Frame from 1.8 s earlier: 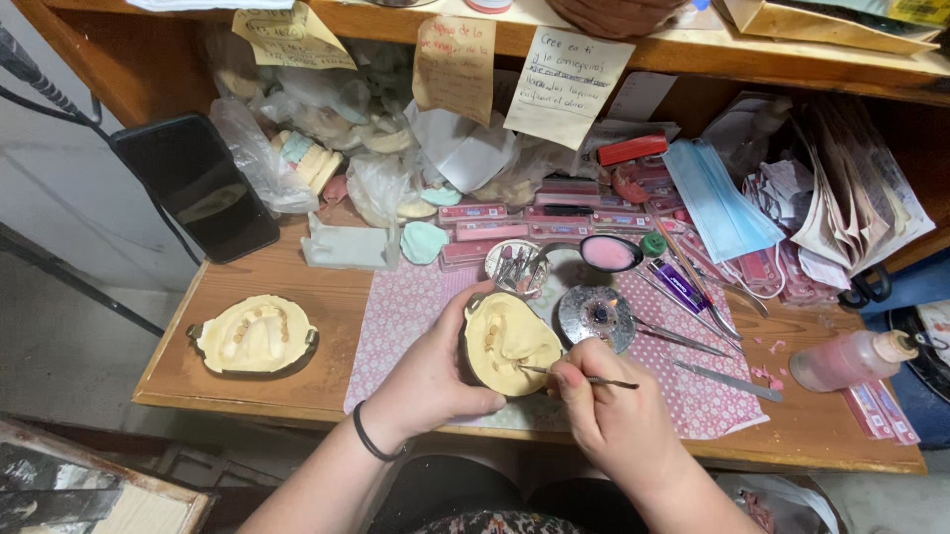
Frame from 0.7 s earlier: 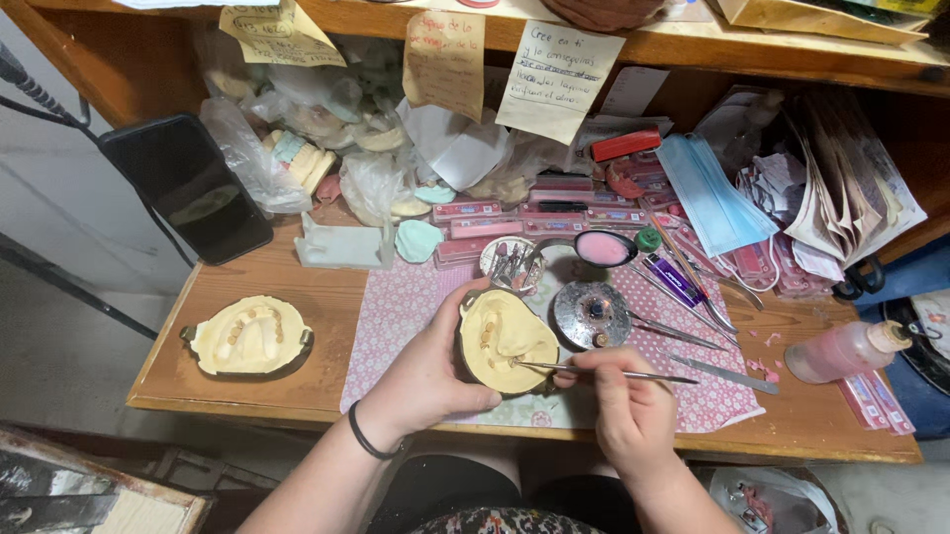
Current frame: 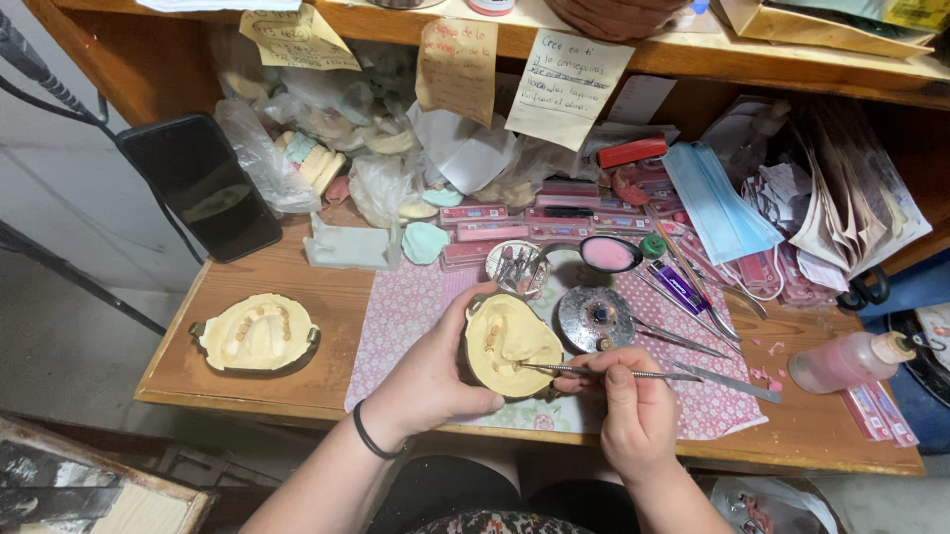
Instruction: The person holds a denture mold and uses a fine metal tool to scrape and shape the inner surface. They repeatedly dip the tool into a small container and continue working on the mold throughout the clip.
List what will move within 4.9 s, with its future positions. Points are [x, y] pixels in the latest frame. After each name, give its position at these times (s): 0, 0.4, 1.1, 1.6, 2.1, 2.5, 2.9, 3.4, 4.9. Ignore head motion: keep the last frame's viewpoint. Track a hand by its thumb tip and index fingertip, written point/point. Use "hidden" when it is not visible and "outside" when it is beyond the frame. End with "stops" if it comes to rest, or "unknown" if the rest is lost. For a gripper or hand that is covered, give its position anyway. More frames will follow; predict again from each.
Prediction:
thin double-ended metal carving tool: [610, 371] [606, 360] [602, 424] [604, 412] [705, 371] [687, 340] [695, 345] stops
left hand: [499, 403]/[492, 288] [498, 403]/[497, 289] [494, 405]/[499, 293] [494, 405]/[500, 295] [498, 400]/[492, 288] [499, 402]/[472, 306] [494, 399]/[488, 301] [496, 400]/[484, 306] [495, 392]/[490, 299]
right hand: [617, 366]/[598, 369] [601, 350]/[582, 361] [603, 427]/[576, 412] [614, 418]/[587, 409] [708, 353]/[680, 354] [708, 337]/[682, 333] [712, 340]/[685, 336] [721, 341]/[685, 335] [729, 341]/[687, 338]

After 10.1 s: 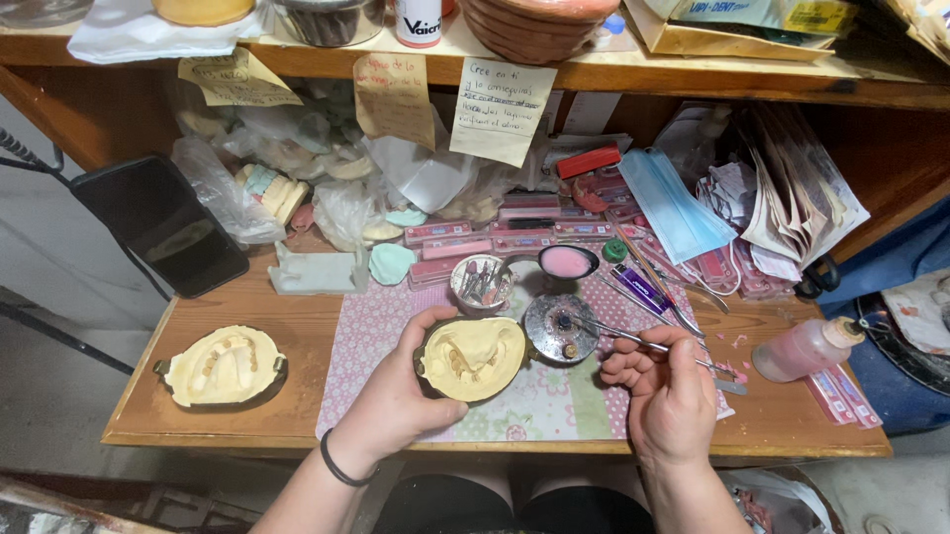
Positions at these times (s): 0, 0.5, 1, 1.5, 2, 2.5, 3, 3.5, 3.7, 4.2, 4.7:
thin double-ended metal carving tool: [658, 347] [657, 347] [582, 402] [561, 406] [562, 406] [524, 386] [526, 382] [536, 378] [540, 371] [552, 417] [560, 397]
right hand: [685, 340]/[648, 340] [686, 340]/[649, 338] [609, 405]/[584, 400] [579, 411]/[558, 407] [576, 405]/[558, 407] [508, 381]/[527, 399] [511, 372]/[506, 389] [526, 374]/[505, 386] [532, 369]/[513, 380] [548, 412]/[524, 406] [564, 390]/[541, 393]

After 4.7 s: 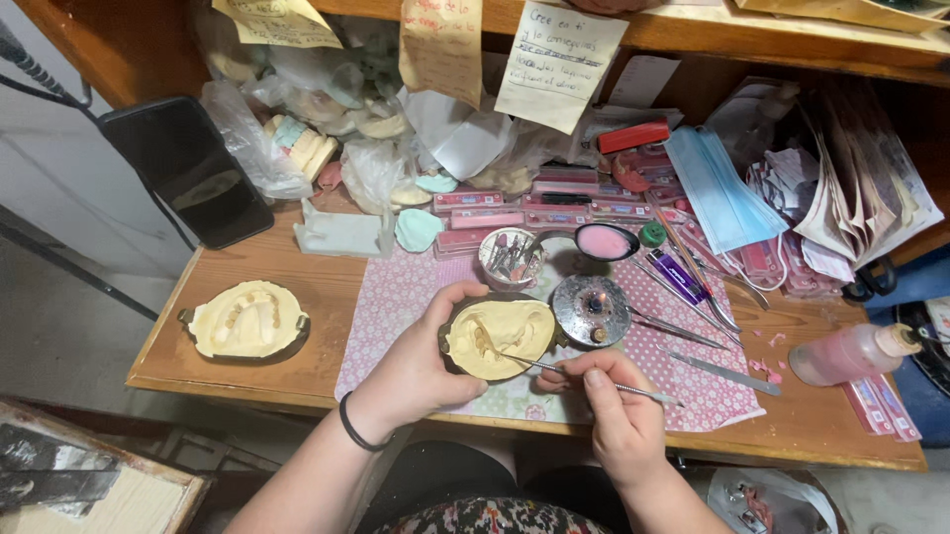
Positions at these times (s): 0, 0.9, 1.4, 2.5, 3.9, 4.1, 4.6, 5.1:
thin double-ended metal carving tool: [588, 378] [591, 372] [562, 431] [586, 415] [599, 428] [589, 411] [557, 435] [585, 446]
right hand: [593, 372]/[568, 373] [586, 361]/[567, 370] [561, 439]/[544, 414] [584, 410]/[559, 406] [601, 427]/[574, 421] [586, 408]/[564, 403] [558, 444]/[546, 430] [592, 452]/[565, 438]

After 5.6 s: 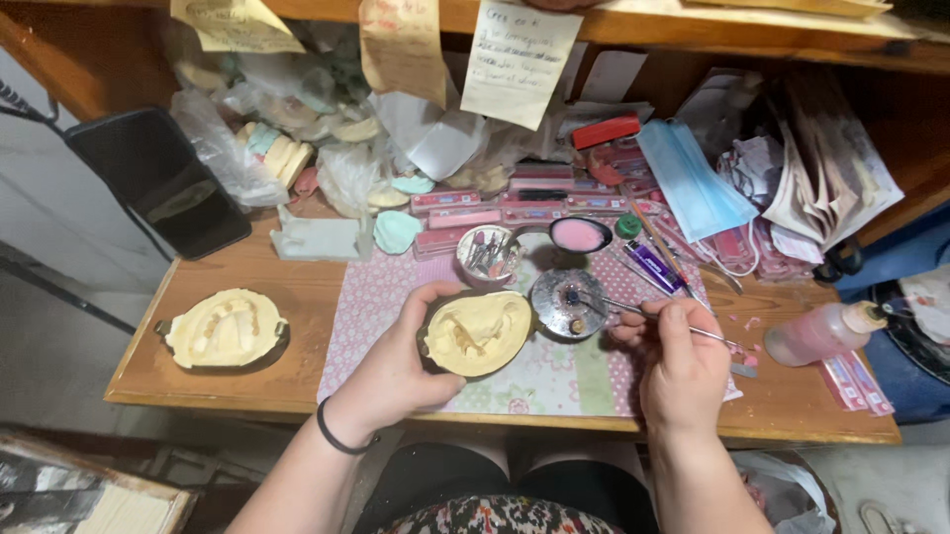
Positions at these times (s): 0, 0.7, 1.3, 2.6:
right hand: [676, 304]/[650, 309] [685, 308]/[661, 311] [690, 312]/[661, 314] [694, 313]/[661, 316]

